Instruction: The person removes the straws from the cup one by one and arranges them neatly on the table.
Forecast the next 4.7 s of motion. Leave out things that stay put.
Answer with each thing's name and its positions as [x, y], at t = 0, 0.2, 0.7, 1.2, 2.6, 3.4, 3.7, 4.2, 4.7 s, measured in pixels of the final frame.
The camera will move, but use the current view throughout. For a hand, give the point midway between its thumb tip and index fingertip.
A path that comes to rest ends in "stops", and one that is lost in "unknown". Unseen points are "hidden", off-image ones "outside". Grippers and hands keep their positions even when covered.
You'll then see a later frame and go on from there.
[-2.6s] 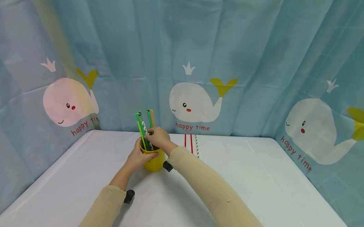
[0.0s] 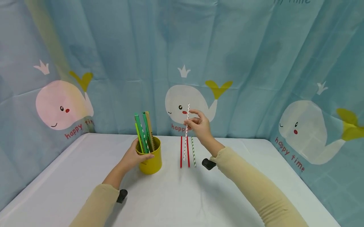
white patterned straw: [187, 132] [190, 132] [197, 137] [201, 142] [199, 154] stops
right hand: [183, 116] [186, 119] [191, 127] [195, 135] [193, 148] [195, 152] stops

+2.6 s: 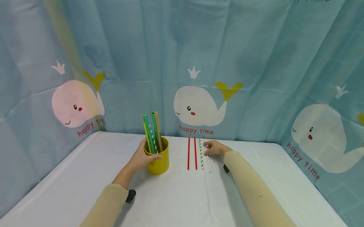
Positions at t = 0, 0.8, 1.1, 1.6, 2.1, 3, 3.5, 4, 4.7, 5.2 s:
right hand: [200, 149] [203, 154] [203, 154] [203, 153] [203, 153] [200, 144] [180, 138] [165, 135] [148, 136] [146, 136]

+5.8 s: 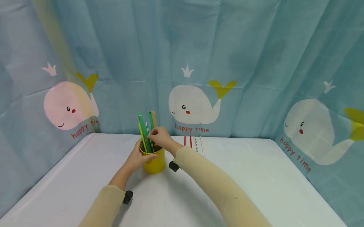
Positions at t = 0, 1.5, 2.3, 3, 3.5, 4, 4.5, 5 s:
green and white striped straw: [150, 137] [186, 126] [204, 134] [209, 140] [210, 145] [210, 152] [209, 154] [207, 155]
right hand: [144, 137] [183, 114] [199, 127] [204, 132] [205, 137] [204, 144] [204, 148] [203, 153]

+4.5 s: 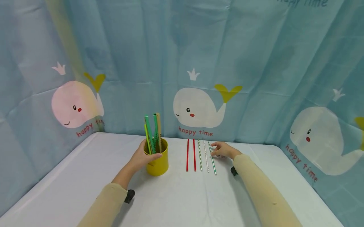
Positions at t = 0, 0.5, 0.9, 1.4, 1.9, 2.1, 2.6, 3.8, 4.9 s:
right hand: [208, 151] [206, 156] [206, 158] [206, 156] [207, 156] [207, 155] [207, 154] [164, 135] [140, 137]

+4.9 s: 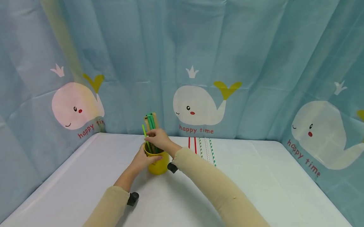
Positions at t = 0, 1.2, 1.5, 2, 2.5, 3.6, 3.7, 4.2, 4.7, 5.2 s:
lime green straw: [146, 137] [172, 130] [180, 124] [200, 123] [209, 130] [220, 141] [220, 142] [220, 151] [220, 154] [218, 155]
left hand: [151, 149] [151, 142] stops
right hand: [140, 137] [168, 123] [178, 114] [197, 111] [204, 119] [216, 134] [216, 136] [215, 145] [214, 150] [214, 152]

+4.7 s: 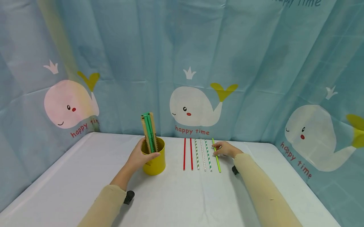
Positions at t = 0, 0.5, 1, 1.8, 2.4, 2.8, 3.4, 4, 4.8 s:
right hand: [209, 151] [210, 153] [209, 153] [209, 151] [210, 143] [198, 136] [176, 133] [153, 132] [153, 131]

